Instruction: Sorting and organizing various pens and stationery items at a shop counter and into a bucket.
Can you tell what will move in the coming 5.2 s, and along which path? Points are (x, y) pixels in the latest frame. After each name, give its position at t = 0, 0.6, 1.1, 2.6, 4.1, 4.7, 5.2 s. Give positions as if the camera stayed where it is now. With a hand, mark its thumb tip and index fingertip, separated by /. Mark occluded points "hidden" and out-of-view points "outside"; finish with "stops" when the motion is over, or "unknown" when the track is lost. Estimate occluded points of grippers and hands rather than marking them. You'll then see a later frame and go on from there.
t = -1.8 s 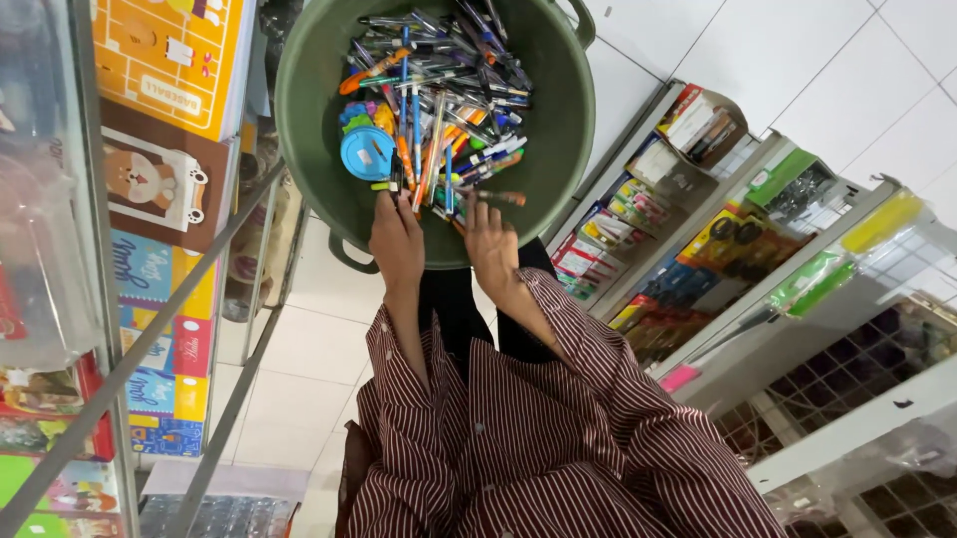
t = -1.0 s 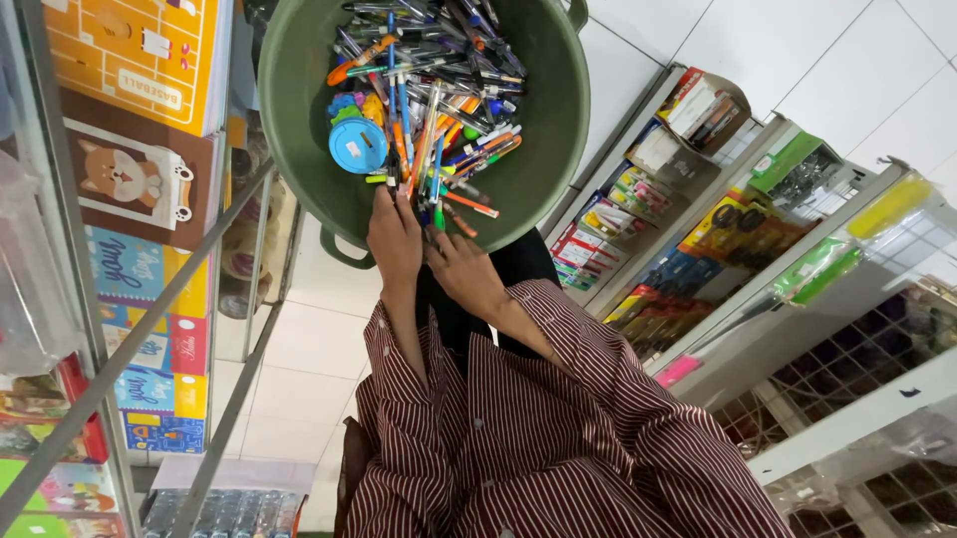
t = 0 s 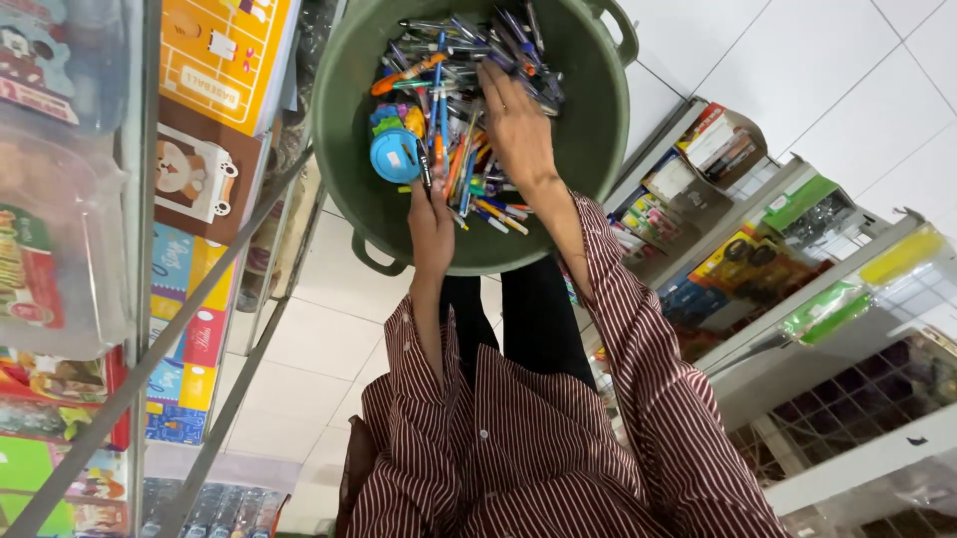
bunch of black pens: (425, 169) (415, 174) (430, 181) (393, 184) (415, 208) (391, 200) (392, 206)
pile of assorted pens: (467, 117) (483, 115) (482, 122) (468, 131) (502, 125) (486, 124) (483, 121)
left hand: (437, 183)/(438, 171) (431, 189)/(426, 164) (435, 197)/(441, 182) (413, 199)/(416, 188) (407, 186)/(419, 187) (415, 195)/(415, 204) (411, 193)/(416, 201)
right hand: (487, 110)/(480, 66) (490, 184)/(504, 160) (538, 105)/(561, 67) (487, 192)/(494, 187) (561, 162)/(553, 150) (505, 139)/(521, 111) (503, 132)/(518, 101)

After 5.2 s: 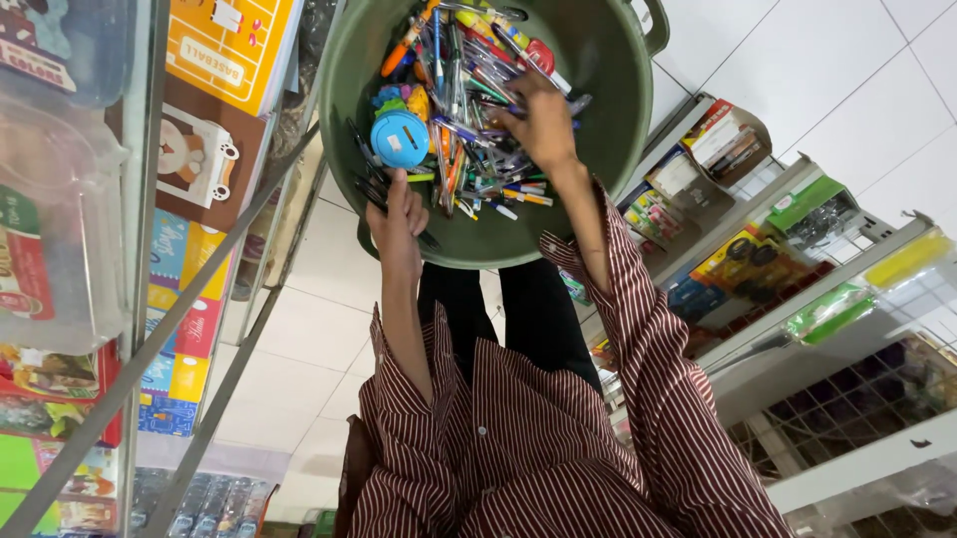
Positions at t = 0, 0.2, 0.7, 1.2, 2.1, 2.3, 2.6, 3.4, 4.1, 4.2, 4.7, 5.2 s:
bunch of black pens: (380, 185) (391, 190) (410, 172) (440, 158) (369, 187) (387, 197) (373, 197) (375, 195) (389, 196) stops
pile of assorted pens: (476, 105) (475, 108) (471, 110) (488, 107) (473, 127) (476, 131) (471, 131) (482, 131) (485, 134) (489, 130) (492, 122) (483, 127)
left hand: (400, 173)/(404, 182) (404, 174)/(405, 178) (434, 172)/(433, 169) (458, 157)/(461, 165) (388, 178)/(383, 171) (400, 183)/(397, 180) (393, 187)/(391, 183) (395, 185)/(393, 180) (398, 185)/(406, 191) stops
right hand: (496, 117)/(511, 85) (502, 108)/(515, 89) (492, 133)/(502, 131) (492, 166)/(495, 165) (510, 139)/(533, 93) (456, 123)/(414, 83) (470, 112)/(440, 95) (568, 188)/(541, 153) (479, 107)/(525, 37) (486, 113)/(513, 58) (511, 164)/(523, 131) (525, 187)/(534, 144)

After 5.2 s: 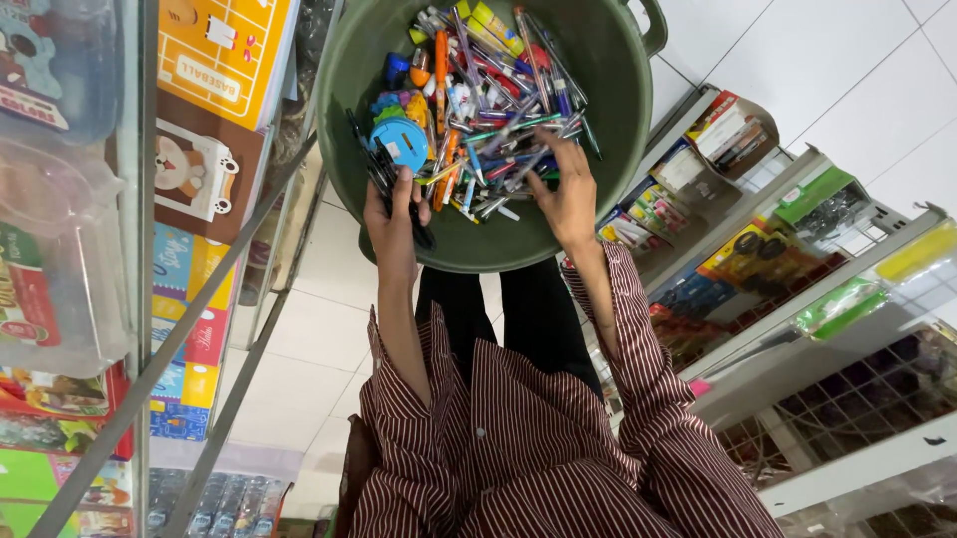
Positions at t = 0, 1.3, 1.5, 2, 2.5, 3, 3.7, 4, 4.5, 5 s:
bunch of black pens: (387, 182) (377, 196) (354, 195) (343, 194) (330, 204) (350, 223) (385, 523) outside hidden hidden
pile of assorted pens: (490, 112) (473, 118) (489, 107) (492, 103) (428, 135) outside stops
left hand: (402, 172)/(406, 172) (381, 183)/(394, 182) (369, 189)/(366, 175) (363, 189)/(359, 178) (353, 197)/(347, 185) (349, 209)/(361, 199) (434, 448)/(455, 433) outside unknown
right hand: (529, 176)/(540, 132) (496, 97)/(501, 48) (484, 174)/(473, 135) (467, 173)/(444, 158) (521, 136)/(514, 107) (549, 87)/(561, 58) (376, 446)/(330, 391) outside unknown

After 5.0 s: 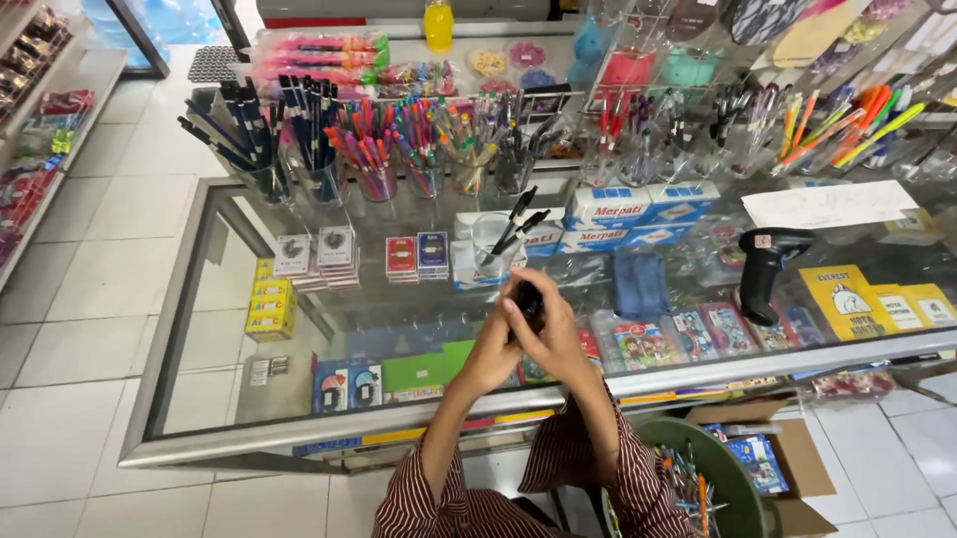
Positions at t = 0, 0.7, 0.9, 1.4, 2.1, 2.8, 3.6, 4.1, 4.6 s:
bunch of black pens: (526, 303) (537, 300) (545, 299) (556, 299) (544, 277) (519, 209) (558, 192) (580, 169) (610, 128)
clear plastic cup: (495, 242) (495, 242) (495, 242) (495, 242) (495, 242) (495, 242) (543, 209) (563, 188) (597, 150)
clear plastic cup: (601, 161) (601, 161) (601, 161) (601, 161) (601, 161) (601, 161) (619, 145) (637, 182) (653, 190)
bunch of red pens: (610, 123) (610, 123) (610, 123) (610, 123) (610, 123) (610, 123) (619, 110) (638, 149) (657, 153)
left hand: (535, 326)/(525, 279) (536, 333)/(535, 299) (539, 331)/(535, 304) (545, 333)/(547, 304) (519, 306)/(510, 289) (500, 274)/(466, 248) (556, 234)/(515, 187) (566, 212)/(537, 171) (610, 179)/(600, 168)
right hand: (508, 305)/(518, 267) (524, 293)/(539, 256) (524, 298)/(535, 274) (527, 287)/(541, 292) (531, 294)/(532, 279) (578, 212)/(584, 175) (608, 156)/(610, 152) (641, 198)/(639, 194) (656, 207)/(651, 198)

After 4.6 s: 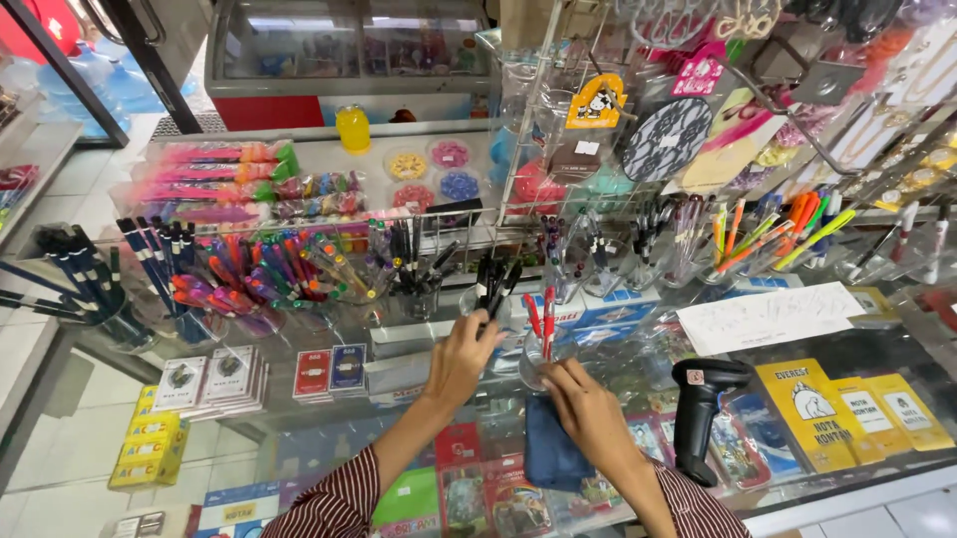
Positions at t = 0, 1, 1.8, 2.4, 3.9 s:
bunch of black pens: (493, 288) (471, 255) hidden hidden (476, 265)
clear plastic cup: (483, 311) (476, 290) hidden hidden (467, 291)
clear plastic cup: (544, 363) (544, 354) (544, 354) (545, 356) (334, 451)
bunch of red pens: (541, 324) (538, 314) (540, 315) (540, 315) (326, 414)
folded blue cloth: (552, 445) (552, 445) (552, 445) (552, 445) (534, 424)
left hand: (504, 338)/(491, 326) (490, 289)/(483, 289) (498, 251)/(485, 225) (513, 252)/(500, 208) (375, 457)/(335, 399)
right hand: (548, 384)/(543, 371) (546, 380)/(542, 365) (548, 384)/(543, 366) (549, 386)/(542, 369) (499, 441)/(535, 384)

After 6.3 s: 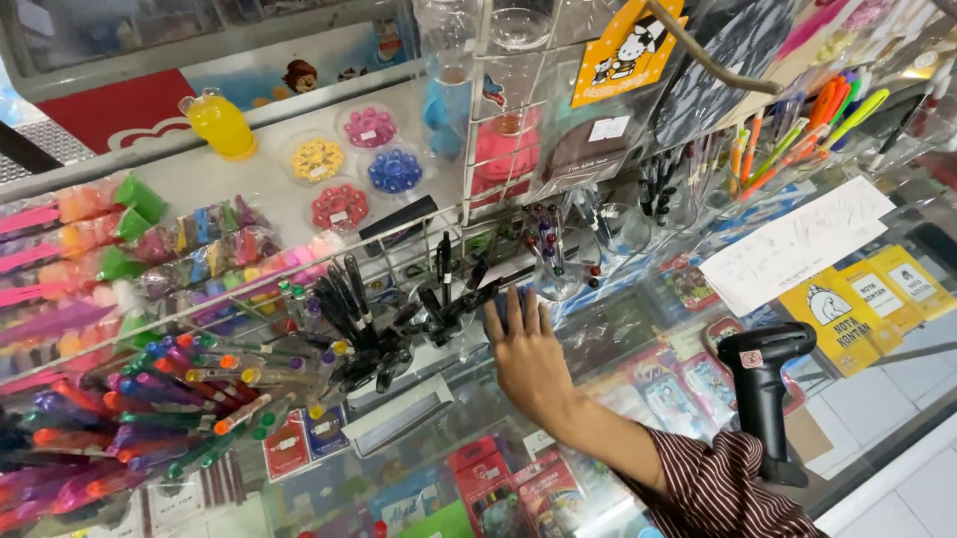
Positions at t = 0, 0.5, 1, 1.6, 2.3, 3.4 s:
folded blue cloth: (516, 311) (514, 281) (531, 388) outside outside outside
right hand: (507, 349)/(498, 308) (510, 315)/(504, 301) (547, 436)/(516, 376) outside outside outside

